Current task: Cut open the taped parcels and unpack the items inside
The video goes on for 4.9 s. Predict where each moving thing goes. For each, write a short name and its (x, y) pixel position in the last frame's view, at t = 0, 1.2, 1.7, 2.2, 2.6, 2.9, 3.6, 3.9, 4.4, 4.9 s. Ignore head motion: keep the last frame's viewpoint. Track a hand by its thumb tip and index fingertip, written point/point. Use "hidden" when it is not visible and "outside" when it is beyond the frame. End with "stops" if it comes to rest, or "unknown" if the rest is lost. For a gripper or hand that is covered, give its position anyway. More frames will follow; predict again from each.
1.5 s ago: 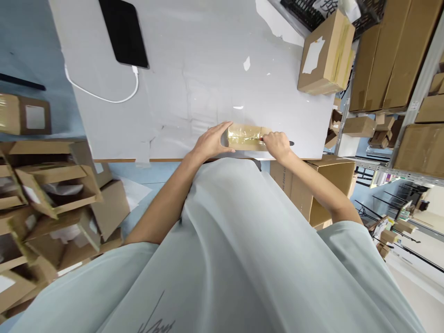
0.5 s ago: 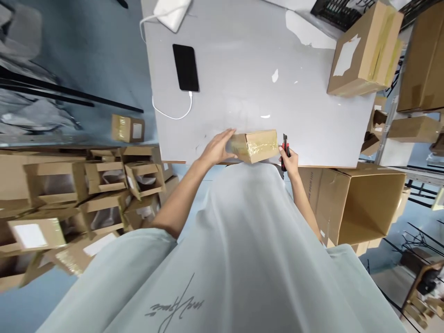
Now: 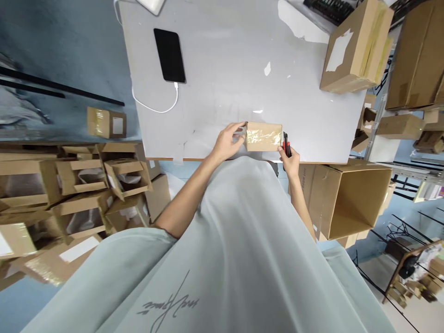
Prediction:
small taped cardboard box: (264, 137) (264, 137) (265, 138) (265, 141) (268, 144) (268, 155) (258, 142) (257, 141) stops
red and black utility knife: (287, 148) (251, 144) (250, 144) (253, 157) (268, 164) (295, 160) (283, 154) (278, 152) (273, 151) (271, 148)
left hand: (245, 135)/(247, 121) (247, 126)/(248, 125) (248, 128)/(250, 129) (247, 129)/(249, 130) (251, 133)/(250, 129) (260, 149)/(257, 137) (260, 140)/(262, 130) (265, 141)/(269, 137) stops
right hand: (279, 145)/(278, 151) (253, 151)/(256, 139) (254, 150)/(252, 145) (256, 163)/(252, 159) (265, 168)/(264, 159) (284, 160)/(286, 161) unknown

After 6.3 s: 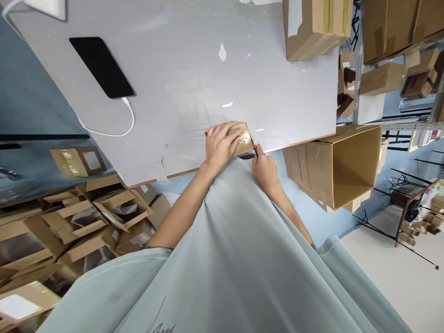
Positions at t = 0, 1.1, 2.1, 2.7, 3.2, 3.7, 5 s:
small taped cardboard box: (234, 140) (202, 144) (232, 132) (233, 139) (234, 136) stops
red and black utility knife: (256, 152) (265, 145) stops
pink booklet with rainbow picture: hidden hidden hidden (233, 136) (233, 136) (233, 136) (242, 128)
left hand: (241, 137)/(243, 131) (186, 156)/(179, 142) (216, 143)/(212, 146) (218, 160)/(215, 146) (224, 150)/(232, 138) (227, 148)/(228, 143) (234, 129)/(234, 132)
right hand: (258, 157)/(259, 145) (231, 138)/(230, 136) (253, 135)/(257, 139) (252, 126)/(248, 117) (252, 121)/(251, 118) (247, 140)/(248, 136) (257, 140)/(252, 134)

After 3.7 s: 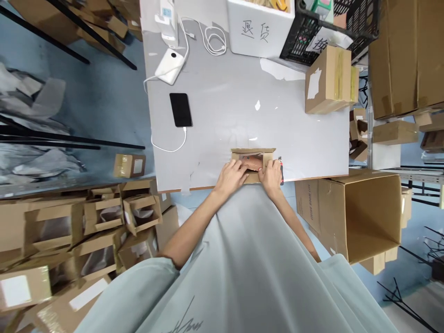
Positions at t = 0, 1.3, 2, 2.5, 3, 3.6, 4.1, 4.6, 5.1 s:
small taped cardboard box: (253, 165) (255, 164) (253, 168) (252, 183) stops
pink booklet with rainbow picture: (253, 163) (262, 159) (276, 159) (268, 142) (256, 158) (266, 147) (268, 132) (279, 146) (261, 127)
left hand: (246, 174)/(248, 169) (255, 159)/(254, 161) (252, 164)/(258, 162) (254, 153)/(251, 154) (241, 159)/(255, 160) (248, 160)/(247, 159) (260, 159)/(263, 156) (240, 161)/(245, 150) (242, 153)/(241, 150)
right hand: (263, 169)/(265, 166) (272, 170)/(269, 165) (295, 167)/(293, 168) (280, 165)/(281, 164) (264, 168)/(257, 159) (275, 160)/(271, 155) (252, 161)/(257, 146) (293, 159)/(282, 149) (289, 157)/(287, 141)

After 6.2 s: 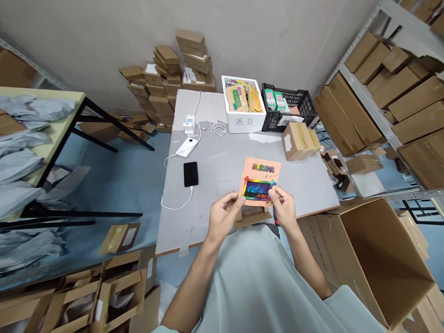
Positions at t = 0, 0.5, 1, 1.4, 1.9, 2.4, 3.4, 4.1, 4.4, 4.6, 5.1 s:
pink booklet with rainbow picture: (259, 181) (258, 177) (262, 184) (258, 180) (257, 177) (258, 180) (255, 181) (247, 196) (254, 187) (255, 184) (244, 202)
left hand: (246, 196)/(246, 198) (251, 202)/(256, 203) (242, 198)/(238, 190) (244, 196)/(243, 200) (255, 205)/(262, 203) (242, 191)/(242, 190) (237, 193)/(238, 182) (240, 180)/(240, 184) (237, 187)/(243, 185) (237, 192)/(241, 193) (246, 190)/(238, 187)
right hand: (269, 189)/(263, 194) (249, 199)/(251, 191) (267, 192)/(262, 191) (269, 188)/(268, 180) (254, 191)/(252, 200) (263, 187)/(260, 193) (267, 188)/(271, 174) (262, 189)/(261, 201) (271, 185)/(266, 186) (268, 189)/(266, 187) (263, 199)/(253, 204)

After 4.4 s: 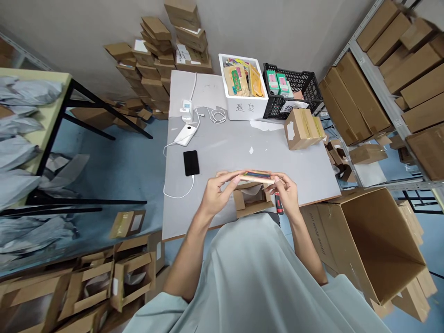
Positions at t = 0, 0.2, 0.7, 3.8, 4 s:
small taped cardboard box: (253, 199) (253, 199) hidden (193, 313) (178, 331)
pink booklet with rainbow picture: (257, 177) (258, 173) (247, 192) hidden hidden
left hand: (240, 177)/(246, 174) (240, 182)/(243, 182) (248, 180)/(240, 177) unknown
right hand: (274, 175)/(269, 176) (272, 178)/(269, 177) (266, 188)/(256, 194) outside outside

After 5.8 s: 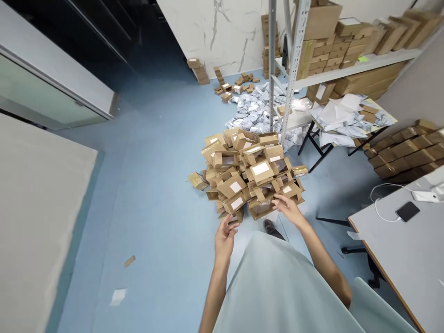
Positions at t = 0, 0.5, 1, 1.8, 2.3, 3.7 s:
left hand: (236, 227)/(231, 215) (323, 284)/(319, 262) outside outside outside outside
right hand: (274, 203)/(272, 196) (343, 296)/(333, 281) outside outside outside outside

